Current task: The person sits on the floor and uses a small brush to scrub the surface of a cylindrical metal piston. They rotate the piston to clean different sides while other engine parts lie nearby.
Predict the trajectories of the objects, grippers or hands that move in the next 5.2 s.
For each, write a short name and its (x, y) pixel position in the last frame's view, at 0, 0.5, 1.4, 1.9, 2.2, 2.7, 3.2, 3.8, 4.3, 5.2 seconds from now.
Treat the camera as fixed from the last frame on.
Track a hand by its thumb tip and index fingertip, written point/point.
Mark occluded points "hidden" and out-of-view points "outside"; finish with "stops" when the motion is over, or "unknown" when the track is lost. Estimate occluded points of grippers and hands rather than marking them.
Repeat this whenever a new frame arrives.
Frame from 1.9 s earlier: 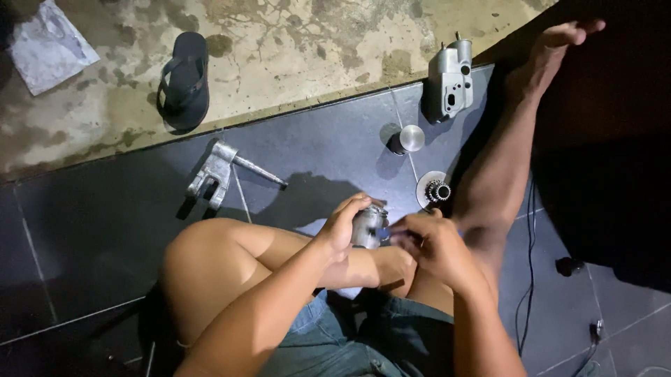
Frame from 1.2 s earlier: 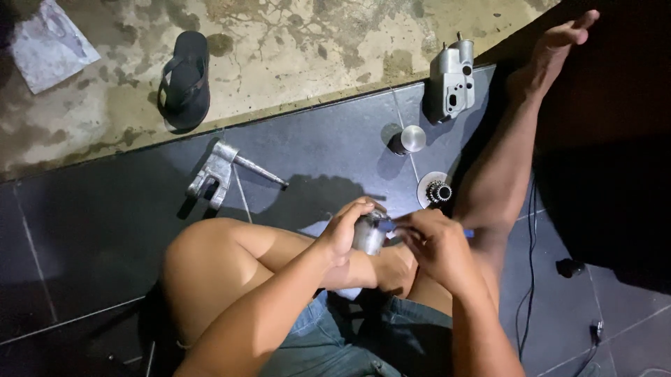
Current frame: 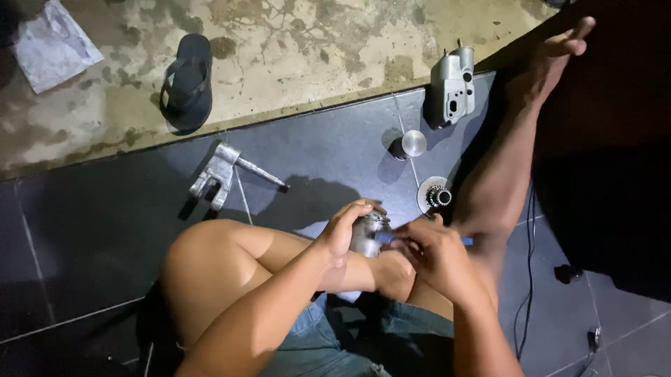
small blue brush: (423, 240) (426, 232) (419, 253) (429, 241) (430, 241) (429, 243) (426, 251) (426, 252) (433, 235) (436, 235)
left hand: (365, 206)/(381, 208) (368, 207)/(385, 213) (370, 207)/(387, 215) (372, 208)/(389, 217) (373, 209)/(390, 218) (374, 208)/(390, 218) (373, 209)/(391, 218) (372, 209)/(389, 218) (376, 208)/(388, 213) (379, 213)/(387, 218)
right hand: (401, 246)/(400, 236) (407, 237)/(402, 223) (396, 263)/(398, 250) (404, 242)/(403, 233) (407, 243)/(406, 231) (410, 247)/(405, 236) (408, 260)/(399, 247) (404, 263)/(404, 248) (410, 240)/(408, 226) (411, 233)/(413, 223)

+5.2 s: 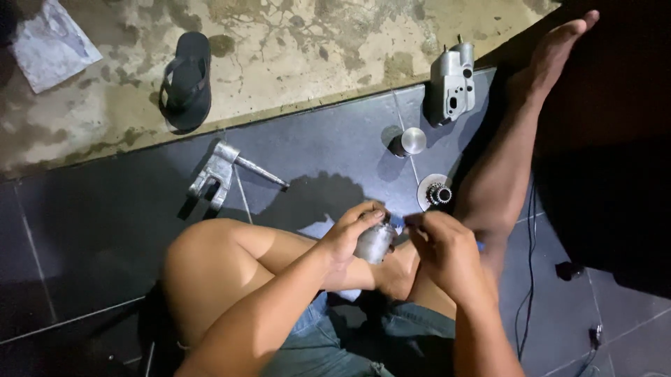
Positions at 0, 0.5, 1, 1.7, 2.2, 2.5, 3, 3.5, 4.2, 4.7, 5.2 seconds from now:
small blue brush: (436, 235) (422, 251) (430, 238) (422, 249) (431, 236) (432, 237) (427, 239) (426, 244) (422, 243) (421, 253) (431, 235)
right hand: (411, 233)/(412, 223) (402, 264)/(399, 250) (405, 240)/(404, 227) (399, 262)/(398, 248) (405, 241)/(404, 228) (403, 241)/(403, 227) (407, 246)/(409, 235) (403, 252)/(408, 240) (401, 252)/(400, 239) (400, 260)/(397, 247) (408, 243)/(406, 230)

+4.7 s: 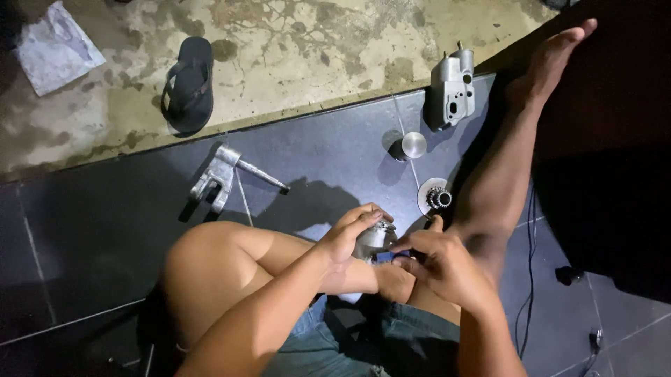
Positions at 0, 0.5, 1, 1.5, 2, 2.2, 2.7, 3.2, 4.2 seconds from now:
small blue brush: (421, 254) (431, 237) (430, 236) (427, 247) (429, 260) (435, 259) (459, 233) (453, 233) (430, 253)
left hand: (377, 213)/(389, 221) (378, 210)/(388, 218) (378, 211)/(388, 218) (380, 211)/(391, 219) (389, 212)/(398, 220) (392, 213)/(403, 222) (396, 216)/(404, 223) (392, 216)/(398, 223) (390, 220)/(398, 227)
right hand: (401, 262)/(397, 249) (408, 245)/(406, 232) (405, 239)/(404, 226) (404, 257)/(402, 242) (397, 268)/(404, 256) (412, 265)/(412, 248) (442, 249)/(445, 242) (427, 249)/(423, 238) (409, 277)/(408, 267)

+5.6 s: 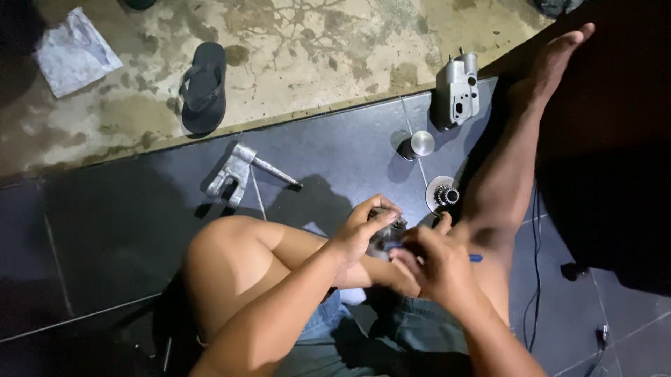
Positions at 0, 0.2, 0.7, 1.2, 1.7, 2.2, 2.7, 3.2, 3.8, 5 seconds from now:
small blue brush: (432, 251) (436, 249) (446, 236) (443, 226) (440, 229) (438, 233) (440, 230) (439, 231) stops
right hand: (392, 257)/(404, 245) (397, 248)/(409, 240) (417, 237)/(427, 228) (419, 231)/(422, 221) (415, 233)/(412, 223) (405, 240)/(402, 229) (415, 232)/(417, 221) (415, 231)/(416, 219) (413, 231)/(413, 219) (414, 239)/(412, 226)

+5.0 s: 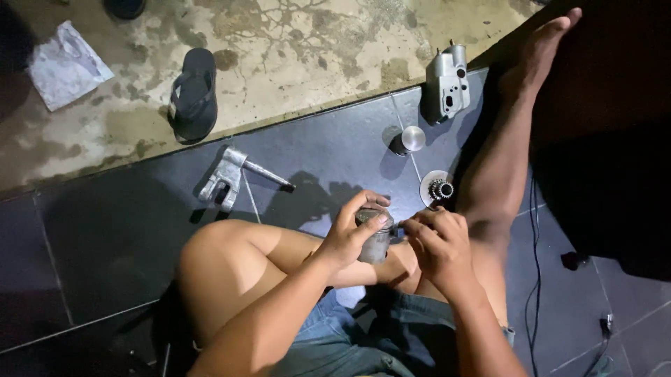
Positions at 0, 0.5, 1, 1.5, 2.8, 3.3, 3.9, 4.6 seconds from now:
grimy cylindrical metal piston: (373, 234) (373, 233) (373, 234) (371, 230) (372, 230) (370, 224) stops
small blue brush: (430, 230) (428, 231) (426, 233) (427, 228) (417, 233) (417, 227) (413, 245) (420, 234)
left hand: (385, 219)/(386, 206) (383, 218)/(386, 206) (384, 222)/(387, 206) (384, 219)/(385, 200) (374, 215)/(384, 199) (373, 210)/(378, 191) (361, 207)/(368, 185) (366, 209)/(366, 183)
right hand: (409, 237)/(406, 224) (402, 238)/(399, 224) (401, 240)/(397, 228) (405, 231)/(402, 219) (387, 239)/(389, 223) (387, 237)/(390, 221) (381, 249)/(381, 233) (390, 244)/(391, 225)

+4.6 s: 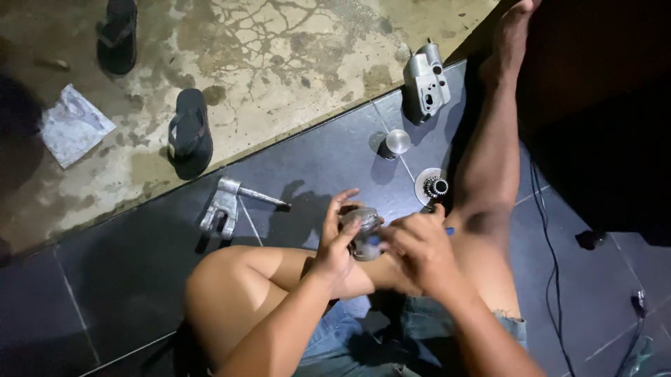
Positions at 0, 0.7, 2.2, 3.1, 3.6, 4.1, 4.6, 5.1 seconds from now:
left hand: (357, 218)/(357, 192) (362, 220)/(363, 206) (363, 221)/(362, 204) (360, 219)/(365, 207) (352, 213)/(356, 202) stops
right hand: (384, 249)/(380, 230) (394, 239)/(393, 225) (383, 254)/(371, 242) (380, 255)/(377, 243) (382, 247)/(390, 243) (387, 237)/(388, 228) stops

